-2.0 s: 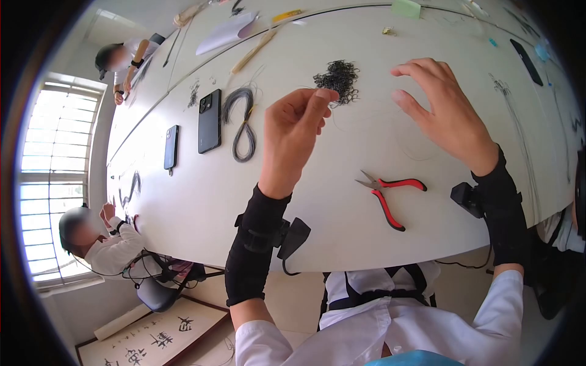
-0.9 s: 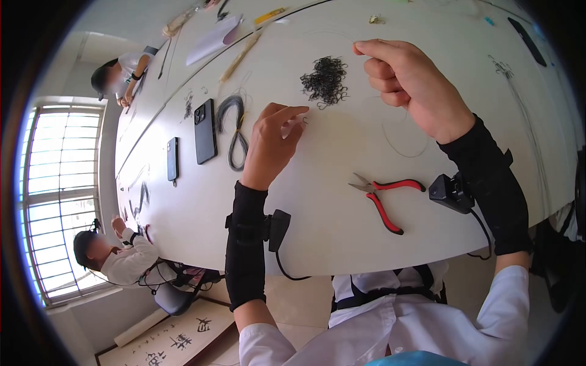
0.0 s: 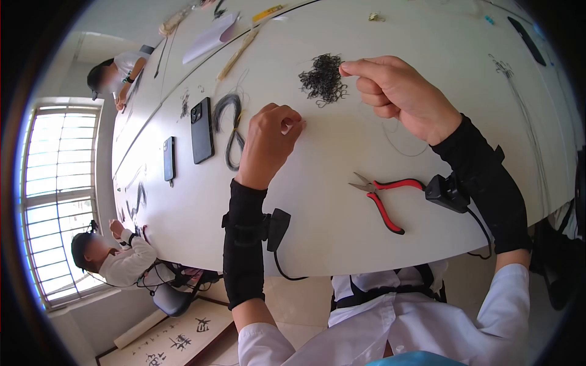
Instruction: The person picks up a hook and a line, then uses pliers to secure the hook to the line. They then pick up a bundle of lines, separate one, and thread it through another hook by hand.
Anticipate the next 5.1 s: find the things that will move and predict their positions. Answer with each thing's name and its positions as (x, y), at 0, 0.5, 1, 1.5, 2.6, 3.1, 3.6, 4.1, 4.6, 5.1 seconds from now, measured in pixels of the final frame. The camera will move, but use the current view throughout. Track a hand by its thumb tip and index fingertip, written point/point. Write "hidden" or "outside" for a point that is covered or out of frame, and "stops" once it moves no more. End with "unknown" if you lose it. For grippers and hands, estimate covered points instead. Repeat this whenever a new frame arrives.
thin gray fishing line: (383, 126) (384, 126) (387, 129) (386, 132) (380, 123) (381, 126) (390, 134) (394, 136) (383, 129) (384, 131)
small black fishing hook: (303, 120) (312, 99) (324, 73) (337, 65) (336, 63) (334, 66) (340, 66) stops
left hand: (299, 122)/(295, 120) (297, 120)/(292, 119) (315, 84)/(324, 82) (328, 67)/(337, 64) (326, 66)/(338, 67) (325, 71)/(338, 72) (327, 74)/(341, 69) (327, 69)/(341, 70) (323, 73)/(336, 69) (327, 71)/(339, 73)
right hand: (347, 67)/(384, 86) (344, 73)/(376, 85) (351, 69)/(376, 83) (348, 64)/(347, 78) (342, 62)/(342, 71) (341, 65)/(343, 76) (347, 63)/(343, 82) (344, 71)/(348, 95) (348, 64)/(349, 82) (346, 77)/(347, 97)

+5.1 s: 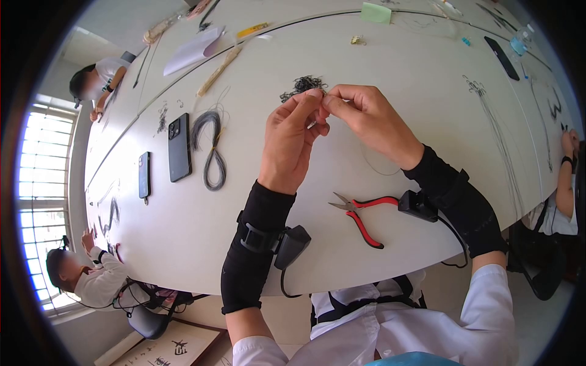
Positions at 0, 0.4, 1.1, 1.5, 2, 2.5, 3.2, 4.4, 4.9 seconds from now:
thin gray fishing line: (363, 152) (364, 152) (362, 153) (358, 153) (357, 153) (343, 149) (341, 149) (337, 72) (343, 118)
small black fishing hook: (323, 93) (310, 84) (326, 93) (318, 89) (319, 91) (329, 105) (328, 99) hidden (328, 103)
left hand: (312, 94)/(323, 96) (304, 83)/(312, 90) (323, 96)/(319, 102) (312, 88)/(314, 96) (315, 90)/(314, 98) (331, 108)/(328, 119) (323, 103)/(328, 109) (219, 131)/(218, 135) (320, 108)/(318, 102)
right hand: (330, 101)/(329, 119) (328, 110)/(325, 125) (332, 93)/(330, 85) (322, 117)/(323, 120) (327, 121)/(327, 119) (335, 104)/(333, 100) (335, 96)/(335, 95) (454, 28)/(444, 22) (361, 87)/(345, 77)

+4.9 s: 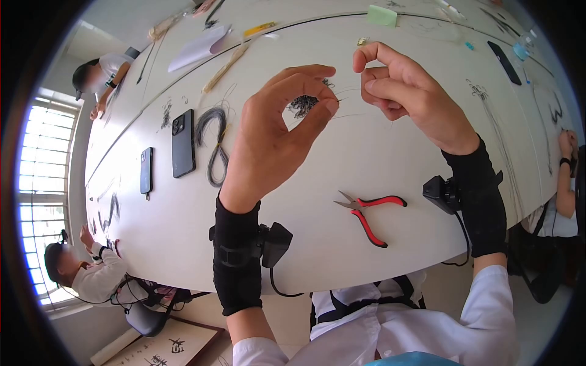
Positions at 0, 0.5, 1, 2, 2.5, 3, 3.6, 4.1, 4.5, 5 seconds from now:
right hand: (371, 86)/(354, 76) (354, 89)/(356, 91) (349, 96)/(354, 100) (348, 100)/(353, 103) (346, 103)/(353, 107) (345, 105)/(347, 110) (345, 104)/(348, 113) (351, 96)/(354, 102) (348, 103)/(350, 108) (350, 106)/(355, 113)

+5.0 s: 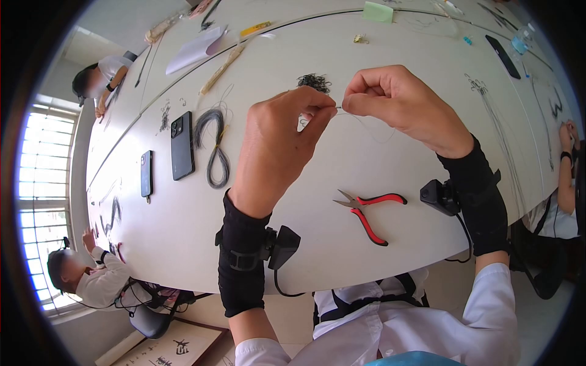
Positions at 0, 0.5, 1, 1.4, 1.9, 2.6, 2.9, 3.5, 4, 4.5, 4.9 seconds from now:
thin gray fishing line: (359, 120) (360, 120) (359, 120) (359, 121) (349, 111) (348, 114) (342, 115) (337, 116) (337, 116) (342, 114) (334, 116)
small black fishing hook: (338, 108) (339, 107) (336, 106) (343, 107) (341, 101) (340, 103) (335, 96) (329, 90) (327, 90) (334, 92) (328, 85)
left hand: (331, 112)/(327, 105) (330, 114)/(328, 107) (325, 113)/(328, 94) (333, 114)/(333, 106) (330, 109)/(332, 102) (332, 110)/(330, 104) (328, 105)/(326, 97) (317, 99)/(315, 89) (320, 100)/(315, 90) (325, 105)/(324, 93) (317, 94)/(314, 82)
right hand: (347, 105)/(352, 112) (346, 102)/(347, 109) (343, 100)/(347, 111) (343, 101)/(347, 112) (351, 82)/(350, 90) (352, 81)/(346, 89) (345, 87)/(339, 95) (343, 83)/(344, 83) (349, 91)/(347, 94) (345, 84)/(341, 87) (341, 99)/(341, 97)

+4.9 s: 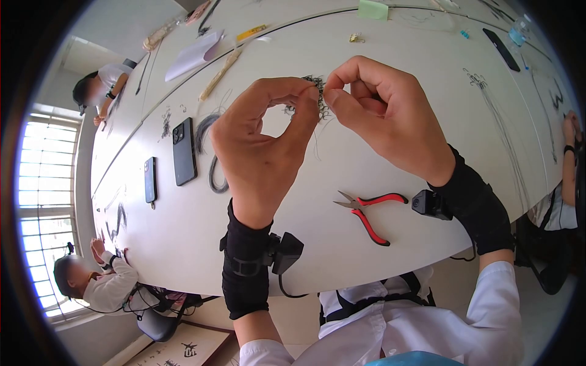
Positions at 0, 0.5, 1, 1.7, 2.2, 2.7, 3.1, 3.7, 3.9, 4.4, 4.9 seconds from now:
thin gray fishing line: (328, 119) (335, 117) (336, 120) (321, 127) (343, 116) (340, 119) (336, 122) (334, 126) (345, 124) (348, 128) (349, 129)
small black fishing hook: (320, 88) (331, 95) (334, 94) (315, 85) (341, 98) (332, 92) (325, 88) (328, 92) (340, 98) (335, 97) (332, 90)
left hand: (309, 98)/(305, 86) (320, 104)/(317, 96) (319, 106)/(318, 94) (304, 89)/(296, 84) (327, 106)/(325, 100) (320, 102)/(316, 95) (315, 98)/(310, 90) (320, 101)/(316, 97) (328, 105)/(324, 101) (322, 106)/(321, 100) (327, 99)/(323, 97)
right hand: (333, 102)/(334, 99) (339, 87)/(342, 85) (337, 89)/(333, 88) (327, 105)/(329, 98) (339, 88)/(340, 81) (342, 83)/(339, 82) (340, 84)/(339, 88) (337, 99)/(337, 91) (343, 88)/(343, 87) (345, 88)/(347, 87) (343, 82)/(341, 86)

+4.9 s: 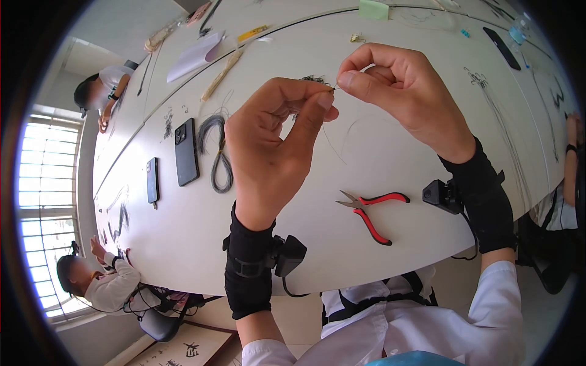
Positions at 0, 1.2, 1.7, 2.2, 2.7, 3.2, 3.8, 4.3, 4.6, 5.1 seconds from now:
small black fishing hook: (332, 89) (348, 101) (326, 88) (348, 101) (328, 88) (331, 86) (327, 87) (317, 87) (328, 87) (326, 90)
left hand: (327, 98)/(324, 95) (336, 108)/(334, 102) (317, 93)/(314, 91) (335, 108)/(332, 104) (323, 98)/(316, 92) (326, 98)/(319, 90) (322, 97)/(314, 93) (310, 89)/(304, 89) (325, 107)/(321, 97) (317, 98)/(311, 91)
right hand: (344, 81)/(342, 85) (351, 84)/(355, 86) (338, 104)/(343, 100) (345, 85)/(346, 84) (333, 102)/(330, 103) (338, 85)/(334, 91) (337, 85)/(335, 93) (329, 101)/(330, 98) (338, 93)/(344, 85) (337, 99)/(341, 98)

